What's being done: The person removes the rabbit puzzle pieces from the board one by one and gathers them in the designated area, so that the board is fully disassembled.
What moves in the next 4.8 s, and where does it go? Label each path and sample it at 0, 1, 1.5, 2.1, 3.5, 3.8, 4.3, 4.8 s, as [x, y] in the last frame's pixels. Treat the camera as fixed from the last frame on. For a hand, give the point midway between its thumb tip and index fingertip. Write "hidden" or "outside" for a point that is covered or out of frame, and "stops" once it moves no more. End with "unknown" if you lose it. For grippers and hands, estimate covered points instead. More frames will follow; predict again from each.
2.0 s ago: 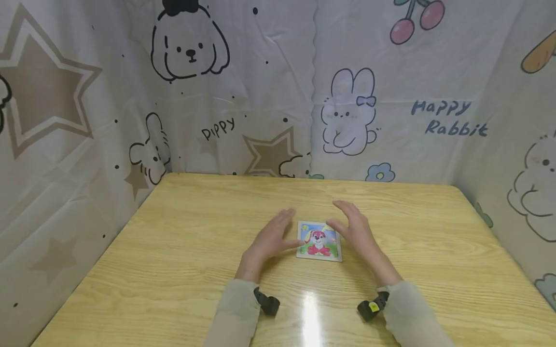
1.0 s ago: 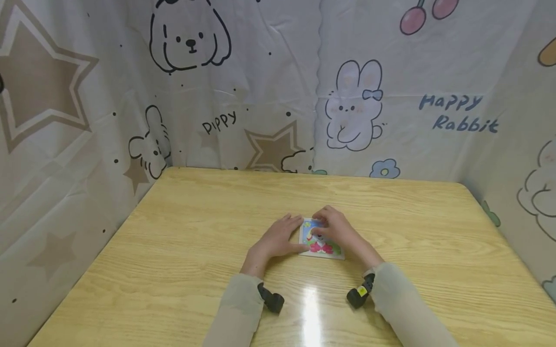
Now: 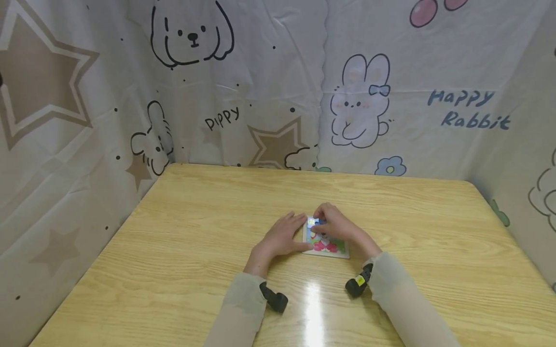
blue puzzle piece with yellow-green mark: [313, 223] [311, 224] [320, 222] [339, 225] [360, 226] [360, 227] hidden hidden
right hand: [311, 221] [312, 218] [322, 217] [341, 219] [361, 221] [359, 221] [344, 219] [328, 220]

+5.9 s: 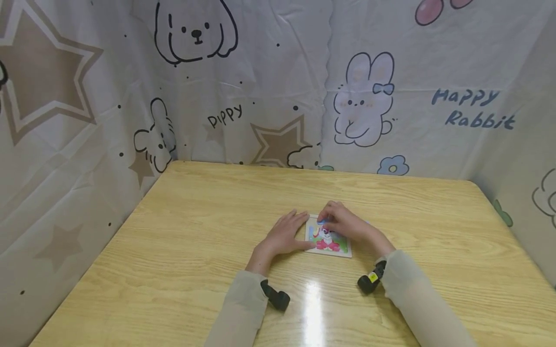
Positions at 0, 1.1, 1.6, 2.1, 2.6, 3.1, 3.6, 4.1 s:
blue puzzle piece with red edge: [325, 222] [325, 222] [326, 223] [331, 222] [343, 223] [359, 224] [372, 225] [382, 227]
right hand: [318, 223] [324, 218] [325, 218] [330, 217] [342, 217] [358, 217] [371, 219] [379, 221]

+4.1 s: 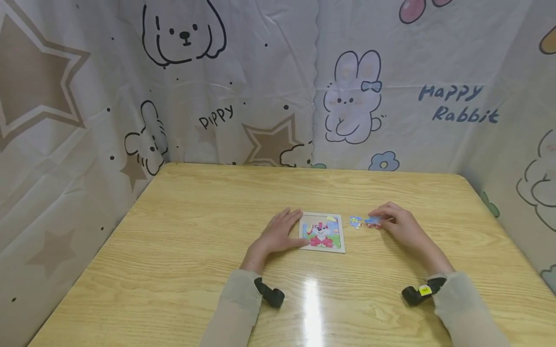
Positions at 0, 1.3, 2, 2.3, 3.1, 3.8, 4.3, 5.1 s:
right hand: [371, 216] [366, 215] [336, 219] [329, 221] [326, 224] [327, 221] [326, 218] [331, 214]

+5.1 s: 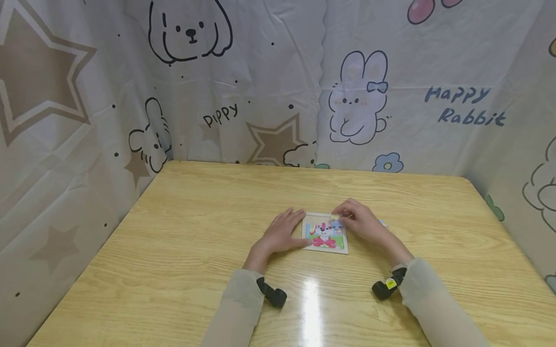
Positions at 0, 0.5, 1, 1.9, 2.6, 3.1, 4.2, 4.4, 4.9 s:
blue puzzle piece with pale yellow patch: [336, 223] [348, 222] [364, 222] [394, 225] stops
right hand: [334, 215] [346, 214] [362, 214] [391, 217] [392, 218] [390, 219] [334, 219] [323, 221] [310, 226]

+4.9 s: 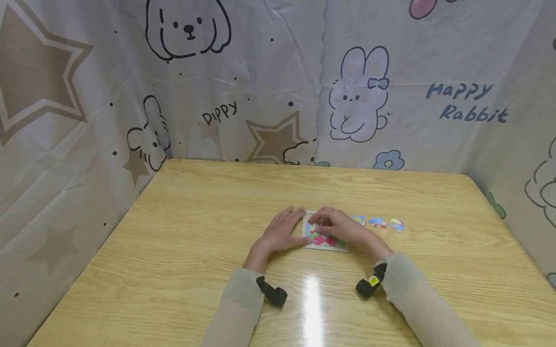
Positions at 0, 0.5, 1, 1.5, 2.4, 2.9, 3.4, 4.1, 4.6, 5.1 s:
blue puzzle piece with rabbit ear: [312, 228] [312, 228] [312, 226] [314, 226] [337, 228] [350, 230] [361, 234] [361, 234] [361, 236] hidden
right hand: [311, 224] [311, 224] [310, 222] [314, 221] [336, 222] [349, 225] [359, 229] [359, 229] [359, 230] [341, 227]

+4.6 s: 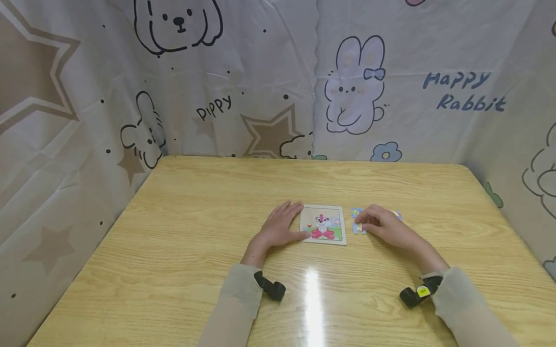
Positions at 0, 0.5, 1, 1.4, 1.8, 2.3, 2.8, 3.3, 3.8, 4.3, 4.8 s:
pink and white rabbit face puzzle piece: [323, 223] [323, 223] [323, 223] [322, 222] [322, 222] [320, 220] [323, 221] [336, 222] [354, 224] [367, 226] [377, 226]
right hand: [356, 223] [338, 220] [323, 219] [320, 219] [321, 218] [319, 217] [322, 214] [338, 215] [353, 217] [366, 218] [375, 219]

